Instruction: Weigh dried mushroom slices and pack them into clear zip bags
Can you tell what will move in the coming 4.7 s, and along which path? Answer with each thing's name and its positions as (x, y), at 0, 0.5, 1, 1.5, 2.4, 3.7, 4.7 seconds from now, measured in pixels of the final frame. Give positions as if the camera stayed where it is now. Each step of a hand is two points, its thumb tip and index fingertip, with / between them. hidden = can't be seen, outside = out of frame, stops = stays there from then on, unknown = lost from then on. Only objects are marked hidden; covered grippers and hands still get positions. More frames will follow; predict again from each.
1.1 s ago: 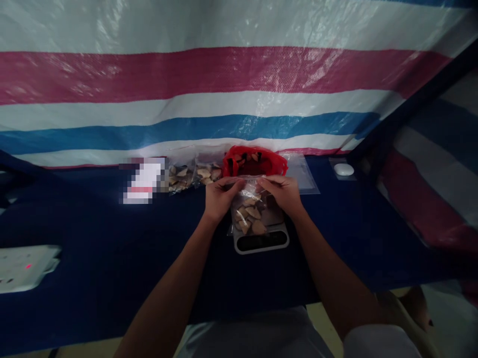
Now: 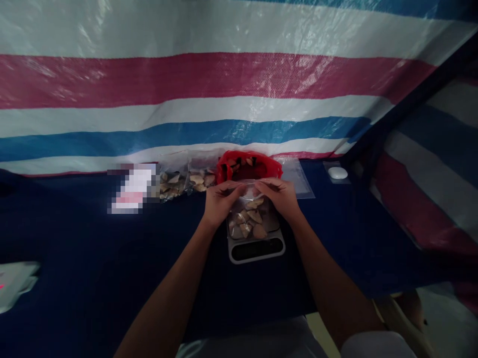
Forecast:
clear zip bag filled with mushroom slices: (247, 214) (247, 214) (247, 216) (246, 214) (242, 211) (172, 164) (166, 172)
left hand: (247, 187)/(247, 189) (242, 186)/(241, 191) (240, 186)/(238, 192) (234, 184)/(234, 190) (235, 181)/(233, 182) (176, 181)/(168, 156) (176, 188)/(180, 174)
right hand: (255, 183)/(254, 186) (251, 185)/(252, 187) (248, 187)/(249, 190) (254, 184)/(254, 190) (250, 187)/(247, 186) (171, 145)/(171, 143) (192, 187)/(188, 175)

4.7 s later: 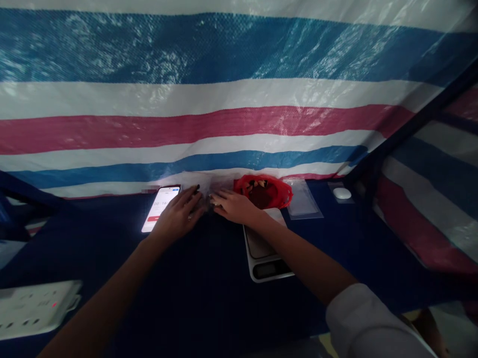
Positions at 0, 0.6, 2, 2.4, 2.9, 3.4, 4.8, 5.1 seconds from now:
clear zip bag: hidden hidden hidden hidden (301, 195) (302, 196) (254, 210) (251, 209)
right hand: (214, 208)/(210, 196) (234, 209)/(223, 200) (292, 220)/(287, 209) (296, 211)/(292, 203) (294, 206)/(290, 203) (307, 196)/(304, 194) (271, 199)/(261, 200) (254, 190)/(250, 182)

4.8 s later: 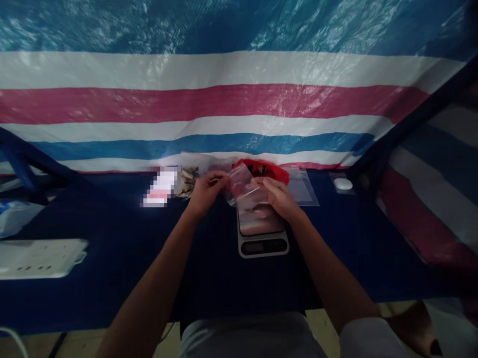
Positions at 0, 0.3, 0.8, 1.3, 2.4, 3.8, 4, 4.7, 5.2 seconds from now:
left hand: (231, 179)/(228, 179) (230, 178)/(231, 179) (227, 173)/(227, 165) (233, 182)/(234, 167) (237, 169)/(238, 185) (239, 178)/(237, 179) (248, 182)/(244, 165) (247, 199)/(247, 164) (256, 206)/(246, 166)
right hand: (261, 179)/(253, 181) (245, 170)/(243, 163) (247, 164)/(248, 166) (248, 166)/(248, 170) (241, 182)/(240, 183) (254, 176)/(253, 178) (252, 173)/(253, 175) (255, 173)/(255, 174) (252, 185)/(250, 187)

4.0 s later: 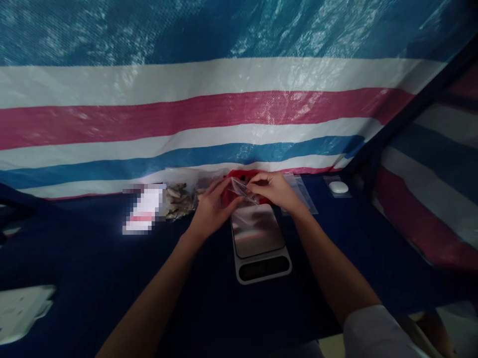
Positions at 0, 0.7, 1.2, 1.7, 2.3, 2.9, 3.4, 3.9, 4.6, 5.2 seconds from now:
clear zip bag: (245, 205) (248, 204) (243, 212) (240, 215) (235, 219) (227, 213) (225, 211) (224, 208) (226, 211) (229, 214)
left hand: (242, 198)/(236, 179) (243, 215)/(240, 178) (253, 222)/(238, 180) (250, 210)/(238, 182) (249, 213)/(238, 185) (240, 204)/(230, 179) (237, 203)/(227, 179) (237, 198)/(227, 174) unknown
right hand: (246, 187)/(247, 189) (249, 187)/(249, 188) (246, 199)/(244, 202) (248, 199)/(245, 202) (237, 201)/(236, 199) (260, 184)/(256, 183) (254, 183)/(249, 177) (251, 182)/(249, 180) (251, 186)/(247, 186) (239, 197)/(233, 195)

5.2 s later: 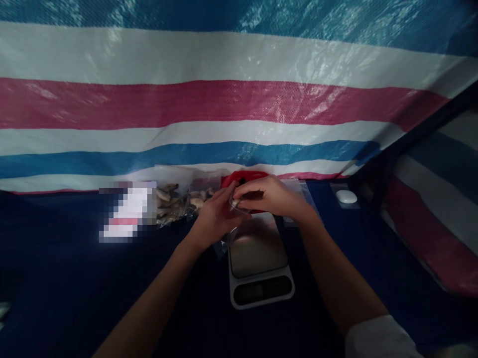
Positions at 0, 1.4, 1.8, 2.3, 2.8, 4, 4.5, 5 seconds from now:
clear zip bag: (226, 223) (224, 218) (212, 218) (210, 214) (212, 213) (213, 215) (212, 214) (216, 215)
left hand: (248, 217)/(241, 180) (242, 209)/(234, 179) (230, 203)/(223, 178) (225, 202)/(219, 177) (227, 202)/(222, 179) (229, 202)/(225, 179) (230, 201)/(226, 178) unknown
right hand: (239, 205)/(232, 203) (247, 194)/(240, 189) (251, 191)/(242, 186) (231, 199)/(224, 191) (240, 197)/(238, 193) (247, 194)/(241, 188) (240, 197)/(236, 194) (245, 191)/(241, 190)

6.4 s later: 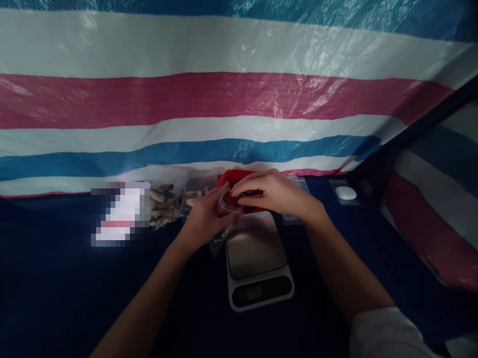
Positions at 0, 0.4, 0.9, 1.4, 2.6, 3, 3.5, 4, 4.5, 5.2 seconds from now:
clear zip bag: (223, 222) (213, 217) (211, 215) (211, 217) (220, 222) (220, 223) (221, 223) (227, 222) (239, 235) (258, 239)
pinch of dried mushroom slices: hidden (245, 201) (245, 201) (241, 200) (229, 200) (223, 205) hidden hidden hidden hidden
left hand: (241, 213)/(236, 187) (231, 205)/(227, 181) (230, 204)/(226, 181) (230, 204)/(227, 184) (239, 214)/(236, 190) (242, 215)/(237, 190) (242, 215)/(238, 188) (243, 218)/(234, 183) (234, 213)/(234, 216) (241, 243)/(240, 226)
right hand: (240, 201)/(231, 202) (259, 190)/(249, 186) (248, 193)/(242, 188) (242, 202)/(239, 203) (235, 199)/(227, 200) (229, 205)/(218, 205) (231, 206)/(223, 208) (240, 206)/(234, 207) (259, 222)/(253, 217) (286, 229)/(282, 221)

